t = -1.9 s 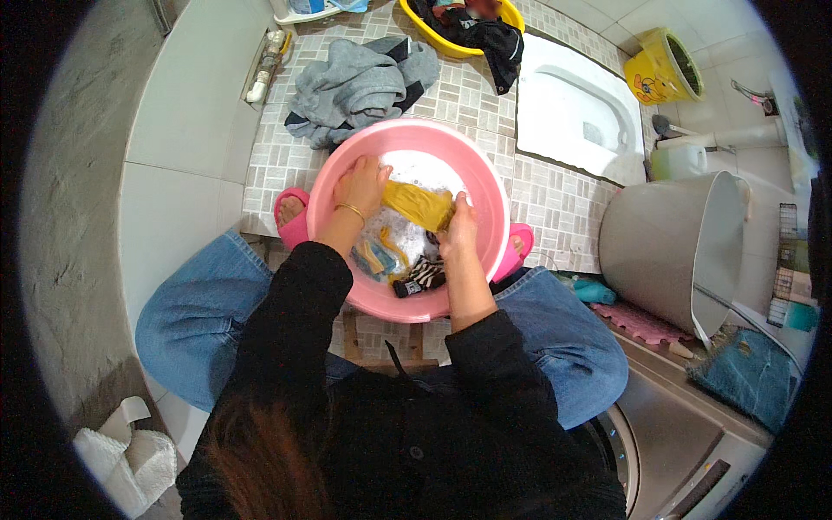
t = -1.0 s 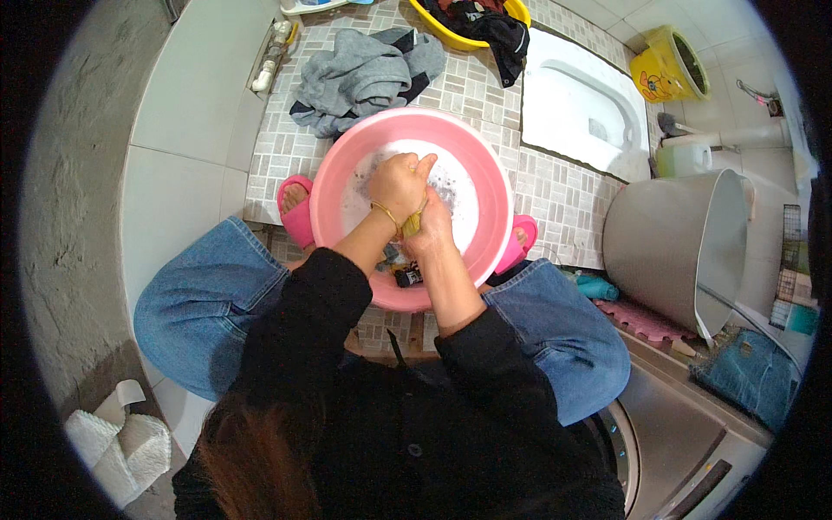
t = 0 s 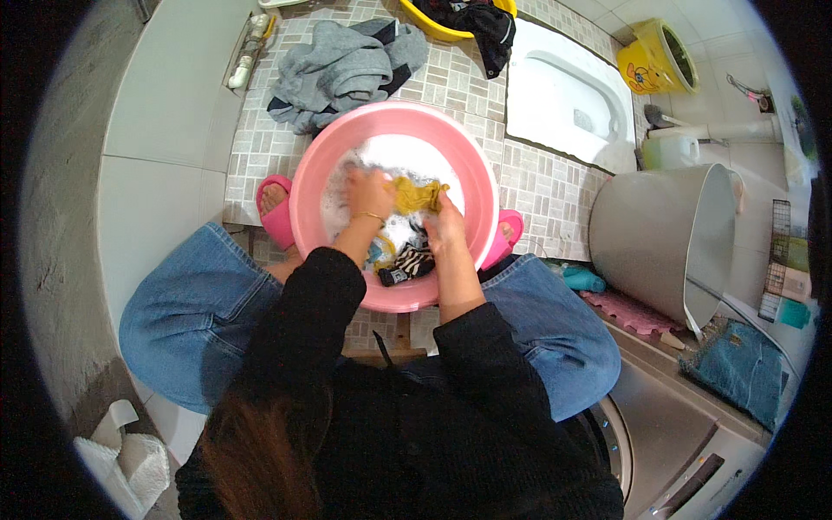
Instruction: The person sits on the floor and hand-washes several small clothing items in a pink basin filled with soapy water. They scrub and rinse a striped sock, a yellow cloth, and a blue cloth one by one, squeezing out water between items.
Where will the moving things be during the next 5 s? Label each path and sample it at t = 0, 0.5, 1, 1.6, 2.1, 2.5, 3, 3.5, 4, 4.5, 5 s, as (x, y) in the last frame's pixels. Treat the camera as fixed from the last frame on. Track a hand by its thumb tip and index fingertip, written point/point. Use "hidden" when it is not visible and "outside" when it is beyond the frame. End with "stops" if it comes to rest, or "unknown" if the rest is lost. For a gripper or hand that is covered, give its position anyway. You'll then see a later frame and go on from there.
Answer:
yellow cloth: (417, 196) (398, 172) (428, 197) (422, 199) (407, 166) (395, 176) (393, 194) (389, 184) (399, 185) (408, 186) (373, 175)
left hand: (394, 186)/(383, 179) (418, 166)/(408, 164) (456, 230)/(447, 235) (407, 199)/(393, 181) (426, 183)/(423, 163) (416, 180)/(404, 189) (362, 153)/(364, 163) (367, 184)/(378, 159) (368, 180)/(381, 164) (393, 169)/(385, 165) (388, 196)/(381, 190)
right hand: (443, 189)/(430, 190) (410, 177)/(393, 168) (434, 179)/(415, 179) (448, 191)/(432, 193) (430, 176)/(408, 173) (408, 181)/(393, 182) (469, 175)/(444, 191) (435, 179)/(425, 175) (455, 173)/(452, 171) (443, 175)/(443, 174) (436, 189)/(431, 192)

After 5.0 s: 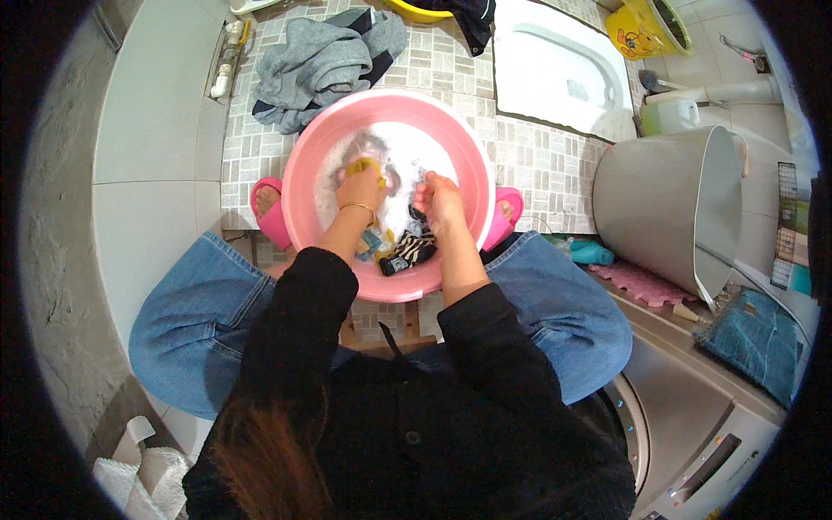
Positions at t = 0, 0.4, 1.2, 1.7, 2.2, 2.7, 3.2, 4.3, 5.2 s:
yellow cloth: (365, 166) (407, 205) (430, 194) (385, 169) (396, 191) (379, 180) (428, 201) (383, 179) (398, 171)
left hand: (383, 185)/(375, 180) (410, 200)/(409, 184) (445, 192)/(431, 195) (403, 172)/(393, 186) (408, 189)/(401, 197) (351, 149)/(374, 151) (441, 196)/(420, 193) (365, 136)/(378, 159) (396, 187)/(393, 158)
right hand: (430, 174)/(425, 177) (431, 165)/(404, 169) (422, 164)/(401, 165) (410, 163)/(387, 169) (406, 165)/(391, 176) (412, 159)/(392, 172) (417, 166)/(397, 172) (424, 163)/(415, 162) (404, 200)/(413, 164)

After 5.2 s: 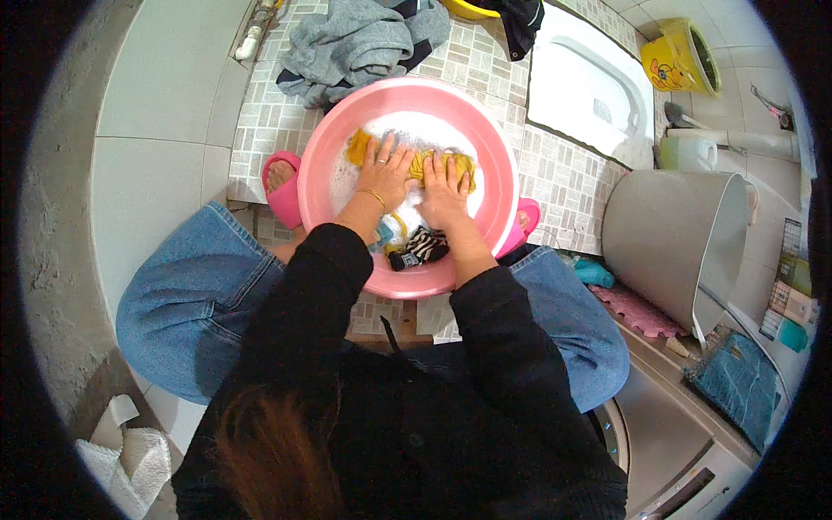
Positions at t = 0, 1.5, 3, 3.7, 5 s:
yellow cloth: (416, 162) (413, 214) hidden (418, 187) hidden
left hand: (411, 179)/(412, 149) (431, 158)/(426, 170) (466, 189)/(449, 188) (443, 212)/(433, 213) (463, 210)/(446, 214)
right hand: (418, 193)/(432, 158) (428, 164)/(407, 163) (439, 161)/(412, 158) (423, 164)/(399, 169) (432, 176)/(412, 172)

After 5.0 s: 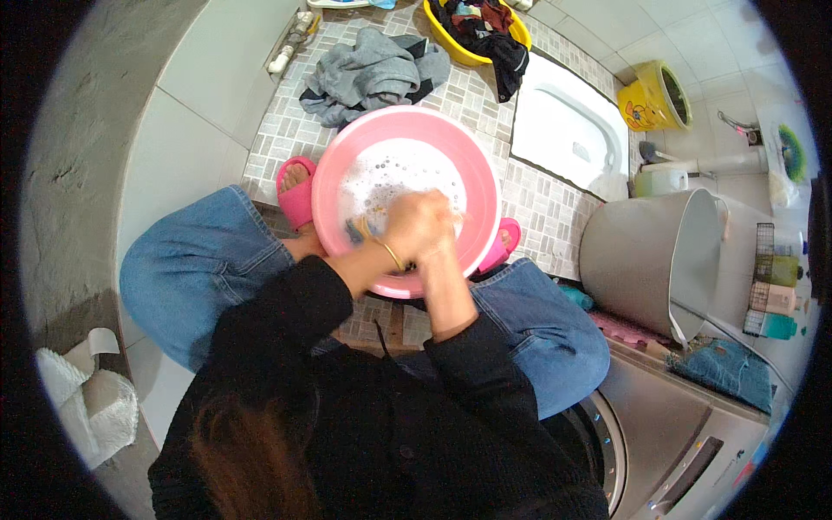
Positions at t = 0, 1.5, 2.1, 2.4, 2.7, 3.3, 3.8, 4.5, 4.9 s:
yellow cloth: hidden (395, 217) (416, 175) (412, 181) (414, 183) (412, 182) (401, 181) (374, 168) (431, 205)
left hand: (454, 218)/(440, 222) (397, 159)/(385, 172) (371, 150)/(358, 145) (374, 158)/(363, 143) (370, 162)/(374, 145) (382, 202)/(379, 176) (495, 239)/(505, 220) (453, 215)/(443, 209) (415, 198)/(415, 185)
right hand: (428, 195)/(411, 190) (422, 178)/(405, 184) (465, 182)/(477, 189) (451, 188)/(467, 196) (448, 196)/(468, 188) (410, 221)/(425, 204) (418, 208)/(427, 199) (424, 198)/(431, 192) (449, 200)/(442, 197)

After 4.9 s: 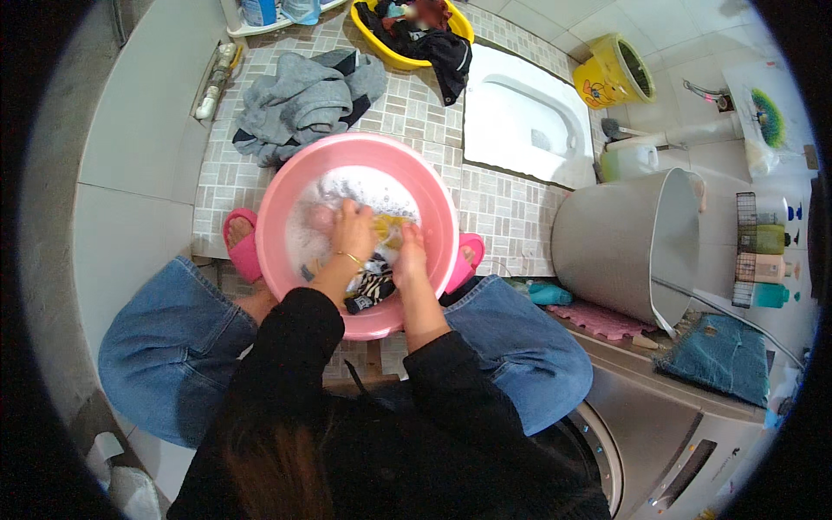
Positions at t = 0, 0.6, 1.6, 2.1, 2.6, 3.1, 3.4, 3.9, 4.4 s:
yellow cloth: (389, 230) (375, 236) (378, 228) (368, 215) (376, 248) (362, 241) (353, 237) (410, 262) (350, 214)
left hand: (370, 226)/(368, 213) (382, 239)/(379, 229) (367, 232)/(355, 214) (385, 222)/(379, 203) (406, 252)/(396, 253) (367, 223)/(357, 227) (345, 210)/(342, 218) (410, 263)/(415, 246) (380, 220)/(361, 228)
right hand: (406, 221)/(399, 218) (378, 213)/(354, 216) (404, 224)/(390, 226) (384, 209)/(358, 210) (393, 216)/(377, 224) (359, 223)/(346, 228) (384, 211)/(369, 215) (396, 208)/(377, 210) (373, 215)/(344, 221)

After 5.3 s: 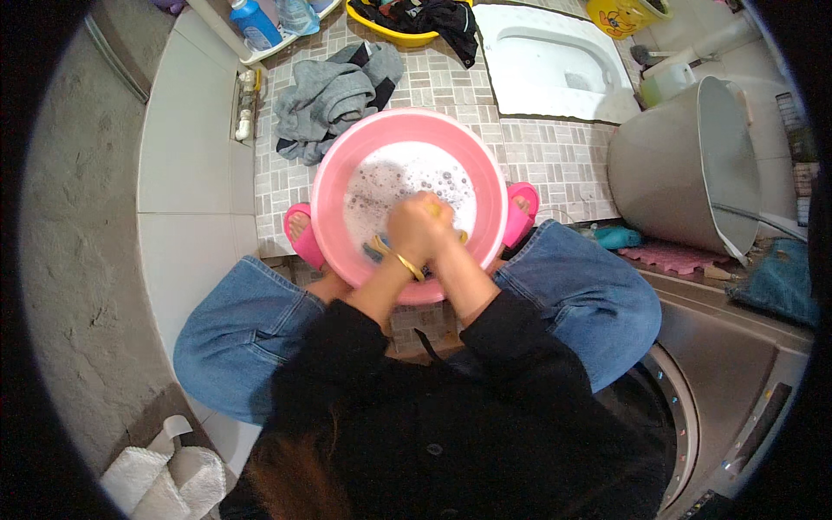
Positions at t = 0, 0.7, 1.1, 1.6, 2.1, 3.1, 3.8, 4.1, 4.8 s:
yellow cloth: (434, 211) (379, 186) (411, 183) (408, 185) (405, 182) (418, 192) (402, 199) (410, 190) (427, 193)
left hand: (435, 199)/(429, 208) (333, 146)/(355, 157) (364, 186)/(355, 180) (405, 190)/(395, 168) (395, 191)/(390, 184) (425, 185)/(417, 183) (375, 168)/(369, 179) (397, 196)/(385, 185) (454, 206)/(447, 208)
right hand: (411, 197)/(395, 202) (410, 179)/(397, 191) (465, 162)/(454, 164) (418, 196)/(421, 167) (424, 179)/(436, 173) (416, 178)/(397, 186) (425, 173)/(417, 177) (437, 187)/(433, 193) (437, 173)/(416, 181)

